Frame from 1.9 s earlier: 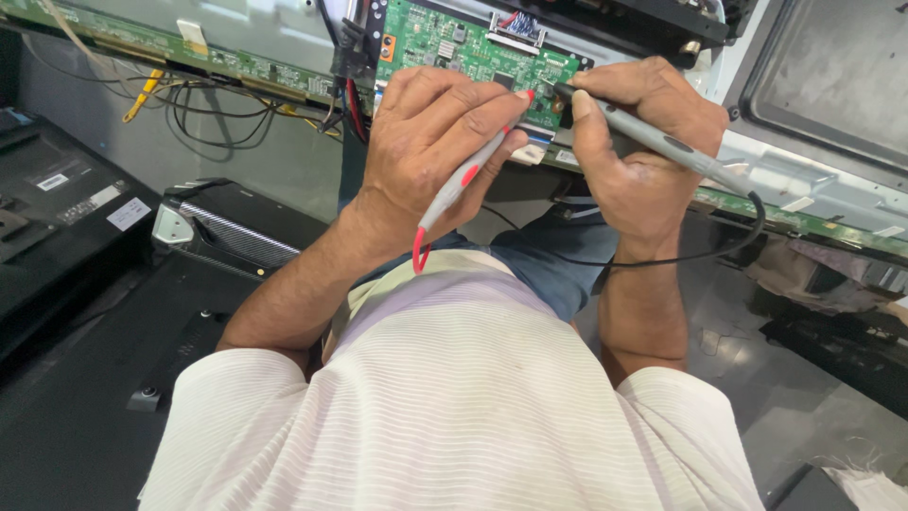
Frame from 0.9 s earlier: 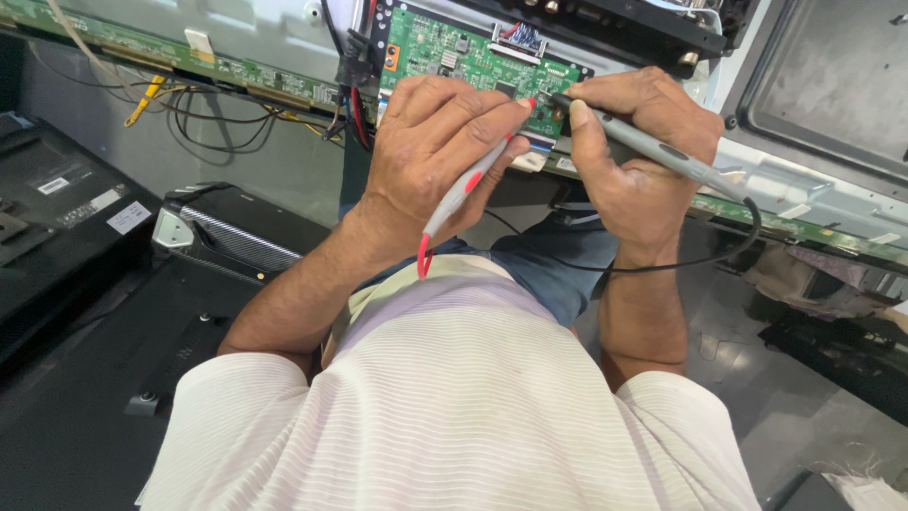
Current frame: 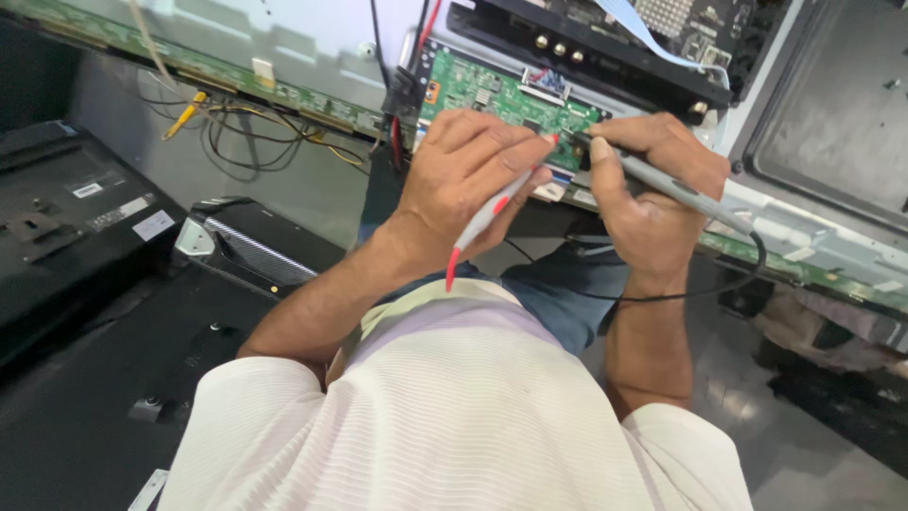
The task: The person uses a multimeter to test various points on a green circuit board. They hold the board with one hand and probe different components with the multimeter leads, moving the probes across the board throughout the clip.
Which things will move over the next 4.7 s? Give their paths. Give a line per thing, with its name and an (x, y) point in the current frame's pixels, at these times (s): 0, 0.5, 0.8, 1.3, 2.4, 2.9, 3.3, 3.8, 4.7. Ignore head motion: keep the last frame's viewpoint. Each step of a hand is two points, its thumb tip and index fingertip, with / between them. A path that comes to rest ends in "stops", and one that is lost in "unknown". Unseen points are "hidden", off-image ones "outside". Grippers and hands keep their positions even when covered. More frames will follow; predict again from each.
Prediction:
red and grey multimeter probe: (495, 206) (497, 202) (496, 202) (496, 200) (484, 200) (476, 196) (471, 192) (476, 196) (443, 194)
black and grey multimeter probe: (661, 180) (662, 178) (659, 178) (657, 175) (650, 183) (654, 184) (657, 189) (660, 192) (686, 194)
left hand: (542, 172)/(550, 140) (545, 172)/(552, 140) (543, 170)/(549, 140) (541, 169)/(548, 138) (534, 173)/(535, 142) (531, 169)/(531, 141) (529, 170)/(526, 143) (535, 173)/(529, 150) (508, 170)/(502, 141)
right hand: (602, 142)/(600, 139) (603, 141)/(600, 137) (601, 140)/(599, 137) (597, 138)/(595, 133) (588, 141)/(587, 132) (593, 141)/(593, 142) (593, 148)/(594, 152) (592, 153)/(593, 153) (636, 143)/(629, 143)

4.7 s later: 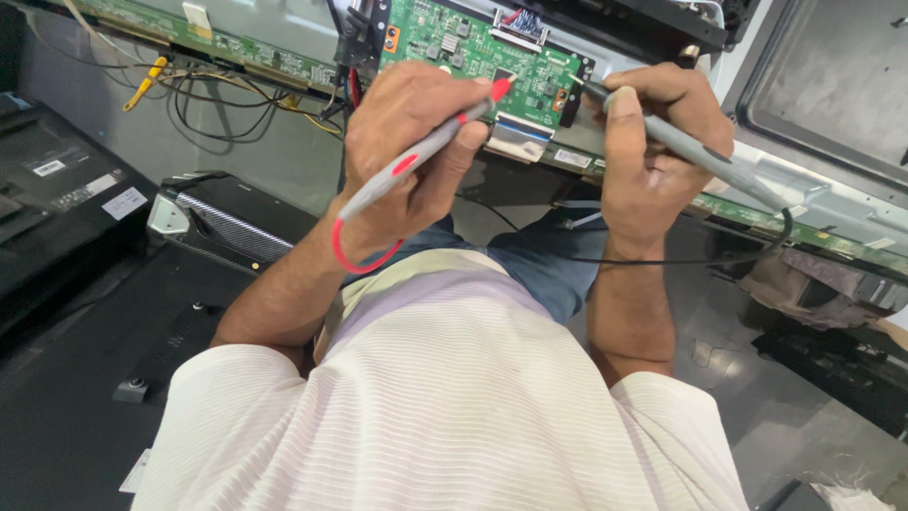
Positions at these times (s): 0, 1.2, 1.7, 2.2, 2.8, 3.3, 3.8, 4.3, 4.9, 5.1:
red and grey multimeter probe: (418, 153) (369, 180) (365, 177) (378, 171) (390, 159) (398, 162) (397, 163) (391, 163) (398, 145) (405, 141)
black and grey multimeter probe: (681, 143) (586, 192) (555, 190) (570, 189) (514, 193) (502, 195) (506, 197) (511, 209) (543, 179) (533, 155)
left hand: (488, 125)/(480, 90) (410, 150)/(393, 101) (400, 146)/(383, 97) (408, 130)/(405, 105) (443, 135)/(415, 131) (441, 148)/(425, 135) (445, 144)/(424, 134) (450, 149)/(420, 139) (452, 127)/(425, 115) (451, 125)/(434, 113)
right hand: (627, 90)/(620, 90) (541, 148)/(539, 143) (519, 155)/(509, 144) (517, 150)/(530, 143) (476, 170)/(473, 154) (479, 174)/(472, 161) (485, 178)/(477, 163) (492, 182)/(483, 168) (489, 159)/(510, 134) (482, 146)/(502, 109)

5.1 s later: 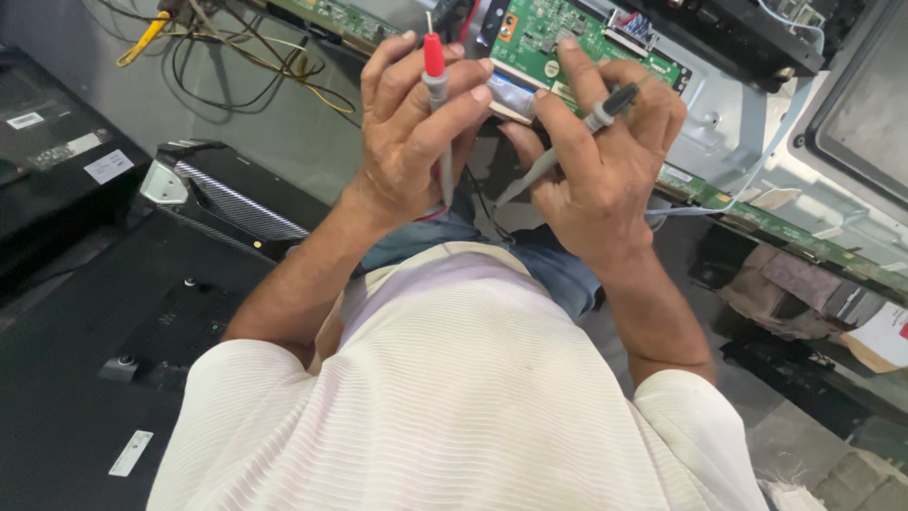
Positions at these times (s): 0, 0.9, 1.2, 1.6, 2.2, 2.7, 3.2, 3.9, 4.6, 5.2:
red and grey multimeter probe: (440, 121) (449, 137) (454, 143) (454, 136) (456, 145) (439, 116) (428, 106) (406, 137) (456, 212) (454, 194)
black and grey multimeter probe: (565, 146) (558, 146) (554, 153) (570, 139) (663, 179) (626, 162) (624, 150) (718, 259) (584, 241) (589, 220)
left hand: (484, 109)/(478, 94) (475, 116)/(486, 110) (475, 124)/(490, 122) (479, 119)/(491, 117) (496, 125)/(492, 119) (482, 102)/(470, 87) (479, 91)/(460, 76) (443, 158)/(443, 101) (486, 242)/(499, 166) (496, 169)/(491, 143)
right hand: (512, 134)/(541, 98) (521, 123)/(532, 101) (515, 130)/(525, 103) (512, 116)/(546, 96) (596, 151)/(644, 130) (561, 143)/(605, 120) (559, 132)/(603, 109) (730, 268)/(729, 206) (578, 237)/(610, 187) (571, 180)/(599, 166)

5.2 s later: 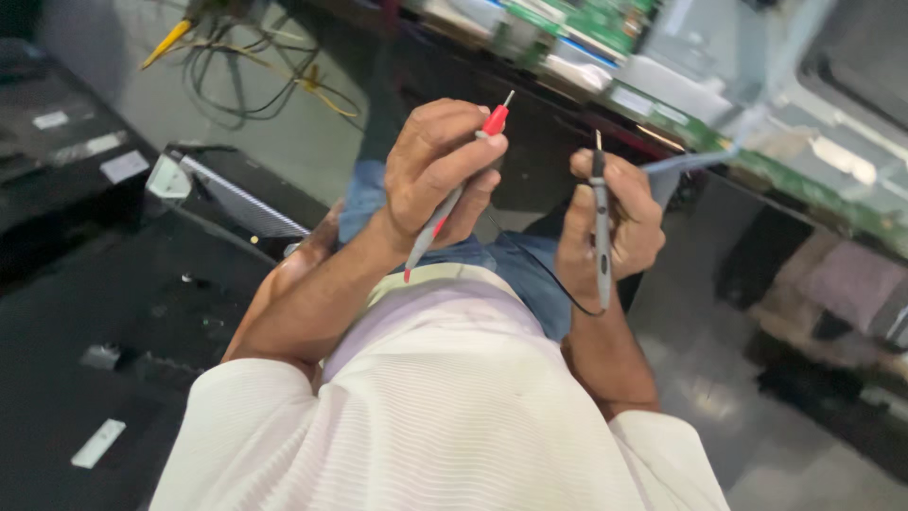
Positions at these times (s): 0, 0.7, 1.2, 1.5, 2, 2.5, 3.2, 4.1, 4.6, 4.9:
red and grey multimeter probe: (451, 192) (333, 73) (426, 100) (434, 120) (430, 129) (407, 129) (396, 120) (180, 47) (203, 6) (240, 2)
black and grey multimeter probe: (602, 227) (564, 105) (582, 44) (665, 53) (635, 107) (577, 110) (743, 95) (651, 110) outside outside
left hand: (497, 167)/(490, 134) (346, 12)/outside (447, 55)/(446, 20) (460, 84)/(463, 43) (454, 99)/(454, 53) (432, 95)/(431, 50) (416, 75)/(402, 42) outside outside outside
right hand: (582, 184)/(611, 167) (545, 21)/outside outside outside (609, 49)/(620, 31) (540, 72)/(564, 57) (717, 43)/(742, 50) (618, 36)/outside outside outside

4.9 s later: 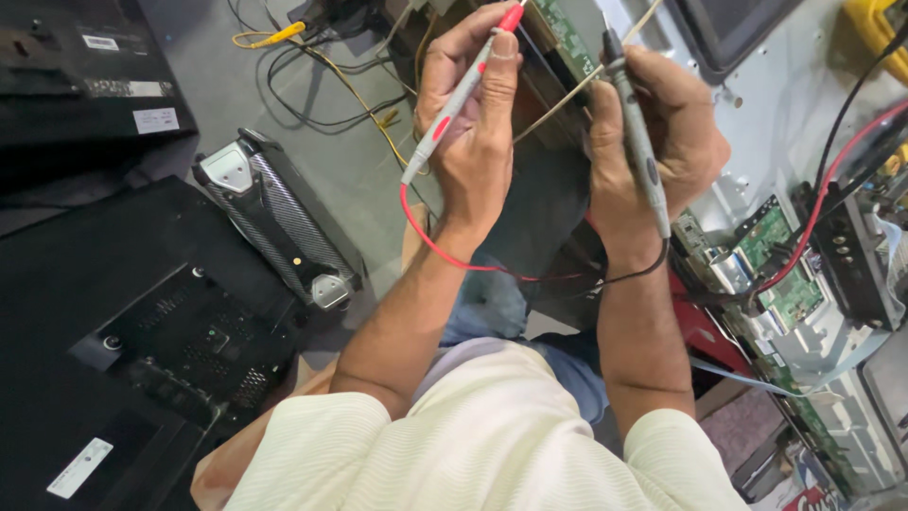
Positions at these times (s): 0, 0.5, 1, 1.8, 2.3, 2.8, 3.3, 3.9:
red and grey multimeter probe: (458, 97) (467, 108) (476, 114) (485, 119) stops
black and grey multimeter probe: (636, 135) (610, 145) (615, 151) (624, 135) (620, 127) (620, 128) (617, 123) (614, 119)
left hand: (505, 48)/(502, 28) (523, 57)/(517, 47) (530, 65)/(525, 55) (541, 68)/(529, 55) (544, 67)/(529, 58) (541, 68)/(529, 56) (539, 67)/(528, 57) (535, 61)/(523, 51)
right hand: (603, 83)/(640, 59) (575, 92)/(597, 66) (577, 96)/(592, 77) (581, 80)/(599, 57) (575, 79)/(594, 52) (574, 78)/(593, 53) (570, 76)/(589, 49) (567, 70)/(584, 39)

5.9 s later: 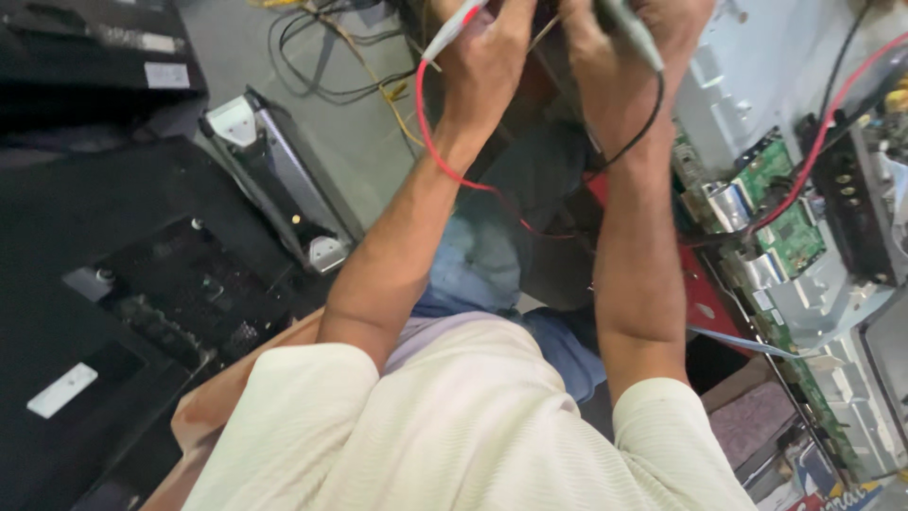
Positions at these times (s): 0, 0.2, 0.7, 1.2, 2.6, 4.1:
red and grey multimeter probe: hidden (452, 13) (436, 18) (459, 12) (473, 29) (480, 25)
black and grey multimeter probe: (631, 28) (607, 28) (598, 34) (612, 19) (638, 33) (639, 34)
right hand: outside/(589, 7) outside outside/(561, 10) outside outside outside

